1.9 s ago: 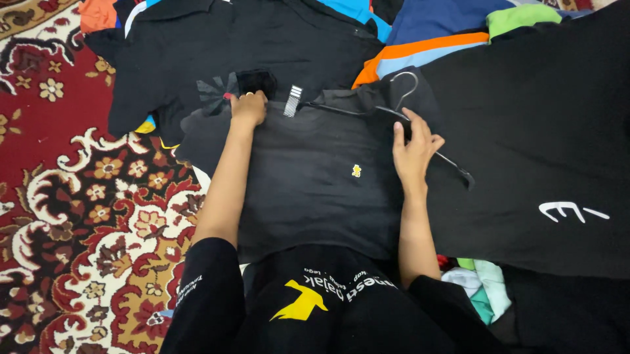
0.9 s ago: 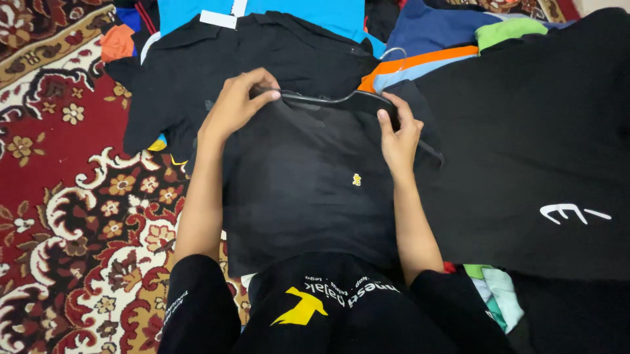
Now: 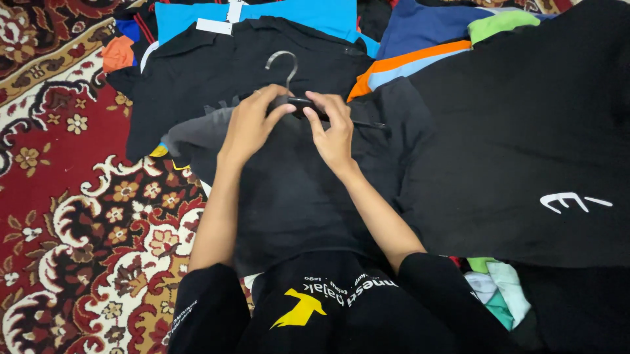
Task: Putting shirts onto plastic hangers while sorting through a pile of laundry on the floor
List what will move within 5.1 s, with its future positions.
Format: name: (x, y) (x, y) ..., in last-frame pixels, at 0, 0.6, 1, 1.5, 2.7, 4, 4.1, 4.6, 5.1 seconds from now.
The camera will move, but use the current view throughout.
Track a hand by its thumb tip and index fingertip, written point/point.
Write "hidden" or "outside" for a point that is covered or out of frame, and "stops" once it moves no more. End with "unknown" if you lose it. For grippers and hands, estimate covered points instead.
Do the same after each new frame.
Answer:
black plastic hanger with metal hook: (290, 103) (248, 100) (232, 104) (231, 99) (303, 85) (297, 85) (299, 87) (310, 98) (308, 103)
left hand: (293, 107)/(290, 94) (256, 103)/(247, 98) (246, 110)/(241, 107) (243, 102)/(240, 94) (254, 104)/(245, 84) (262, 115)/(251, 108) (264, 117)/(253, 108) (271, 122)/(262, 115) (271, 126)/(262, 119)
right hand: (304, 108)/(307, 94) (303, 121)/(302, 127) (345, 109)/(348, 107) (353, 115)/(353, 103) (332, 89)/(337, 84) (301, 108)/(295, 101) (294, 105)/(299, 102) (293, 114)/(297, 117) (295, 128)/(295, 131)

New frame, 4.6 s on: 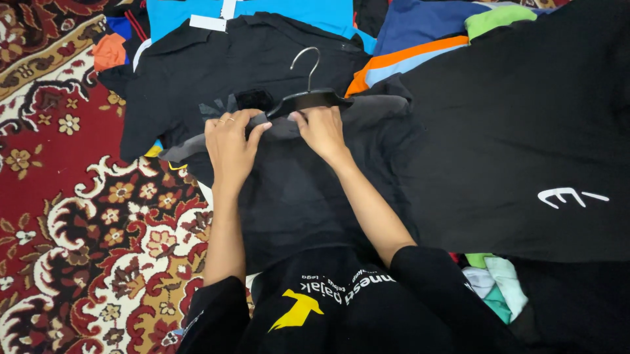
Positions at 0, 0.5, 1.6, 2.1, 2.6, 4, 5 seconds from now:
dark T-shirt with small yellow logo: (305, 189) (305, 189) (306, 185) (304, 185) (304, 184) (540, 162) (507, 152)
black plastic hanger with metal hook: (309, 98) (308, 103) (280, 87) (281, 88) (271, 88) outside hidden
left hand: (271, 123)/(261, 116) (271, 127)/(261, 120) (249, 121)/(237, 114) (250, 121)/(238, 113) (239, 120)/(229, 111) (409, 109)/(410, 97) (375, 97)/(394, 98)
right hand: (292, 114)/(297, 116) (294, 128)/(294, 131) (295, 136)/(295, 132) (286, 134)/(289, 126) (335, 110)/(333, 110) outside (471, 225)/(491, 215)

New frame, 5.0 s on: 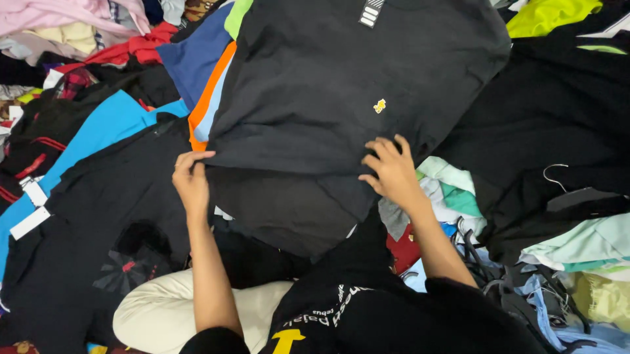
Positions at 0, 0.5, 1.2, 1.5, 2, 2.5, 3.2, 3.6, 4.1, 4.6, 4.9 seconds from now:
dark T-shirt with small yellow logo: (330, 110) (328, 120) (330, 123) (328, 125) (320, 122) stops
black T-shirt with red and grey graphic: (133, 246) (133, 246) (133, 246) (133, 246) (133, 246) (133, 246) (133, 246) (129, 253) (128, 253) (89, 269) (99, 265)
left hand: (201, 163)/(213, 153) (156, 188)/(174, 184) (325, 195)/(320, 187) (321, 203)/(317, 206) (317, 210)/(316, 196) (191, 229)/(193, 226) (125, 310)/(110, 335) (132, 310)/(123, 320) (122, 299)/(120, 313) outside/(1, 353) outside
right hand: (363, 181)/(366, 162) (337, 248)/(333, 242) (404, 139)/(410, 126) (405, 137)/(408, 127) (318, 169)/(319, 141) (232, 207)/(221, 180) (203, 207)/(209, 198) (199, 207)/(203, 199) (202, 205)/(205, 203) (202, 196)/(197, 191) (195, 199)/(207, 194)

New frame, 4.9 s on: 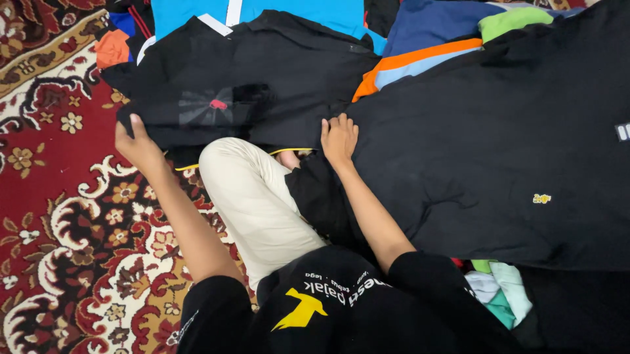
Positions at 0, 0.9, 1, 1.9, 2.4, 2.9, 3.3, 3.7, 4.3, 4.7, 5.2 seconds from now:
black T-shirt with red and grey graphic: (246, 101) (247, 103) (246, 105) (271, 147) (236, 48) (256, 94) (257, 93) (264, 114) (264, 124) (269, 143) (268, 146)
left hand: (132, 116)/(134, 113) (147, 127)/(148, 124) (137, 128)/(141, 130) (122, 164)/(112, 153) (72, 87)/(33, 72) (179, 142)/(179, 148) (149, 140)/(148, 134) (172, 173)/(165, 181) (170, 169)/(162, 170) (186, 207)/(172, 211) (242, 125)/(229, 122)
right hand: (324, 120)/(332, 125) (313, 99)/(328, 103) (334, 92)/(338, 94) (383, 100)/(404, 116) (393, 25)/(396, 14) (335, 138)/(345, 126) (360, 89)/(361, 83) (367, 119)/(386, 103) (367, 139)/(367, 133) (392, 191)/(385, 183) (311, 126)/(306, 109)

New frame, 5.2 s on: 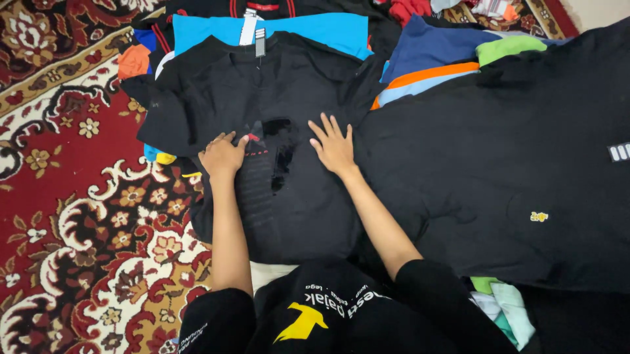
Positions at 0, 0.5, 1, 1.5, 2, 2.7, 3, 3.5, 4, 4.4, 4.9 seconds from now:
black T-shirt with red and grey graphic: (271, 157) (272, 157) (264, 156) (286, 154) stops
left hand: (247, 136)/(234, 133) (191, 158)/(192, 154) (181, 165)/(187, 155) (208, 135)/(207, 117) (271, 74)/(275, 49) (267, 73)/(267, 55) (269, 73)/(268, 57) (431, 147)/(431, 121) (457, 150)/(441, 104) (456, 150)/(443, 103) (462, 156)/(480, 129)
right hand: (312, 140)/(309, 123) (402, 175)/(401, 164) (473, 230)/(482, 218) (321, 147)/(325, 124) (288, 101)/(283, 84) (337, 127)/(341, 105) (515, 205)/(566, 200) (522, 185)/(543, 175) (522, 160)/(542, 150) (522, 157)/(542, 146) (541, 149)/(558, 148)

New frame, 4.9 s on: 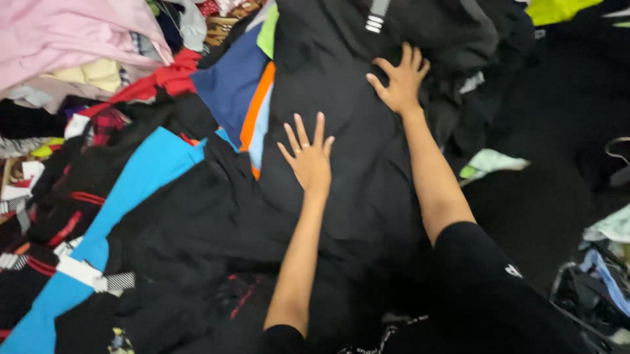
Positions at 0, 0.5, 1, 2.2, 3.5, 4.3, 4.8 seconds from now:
bunch of black plastic hangers: (591, 300) (591, 300) (591, 300) outside outside (588, 350) (548, 326)
left hand: (333, 139)/(320, 114) (325, 140)/(314, 118) (310, 156)/(307, 135) outside outside outside (525, 344)/(545, 338)
right hand: (367, 75)/(375, 60) (369, 82)/(370, 70) (349, 205)/(354, 185) outside outside outside outside

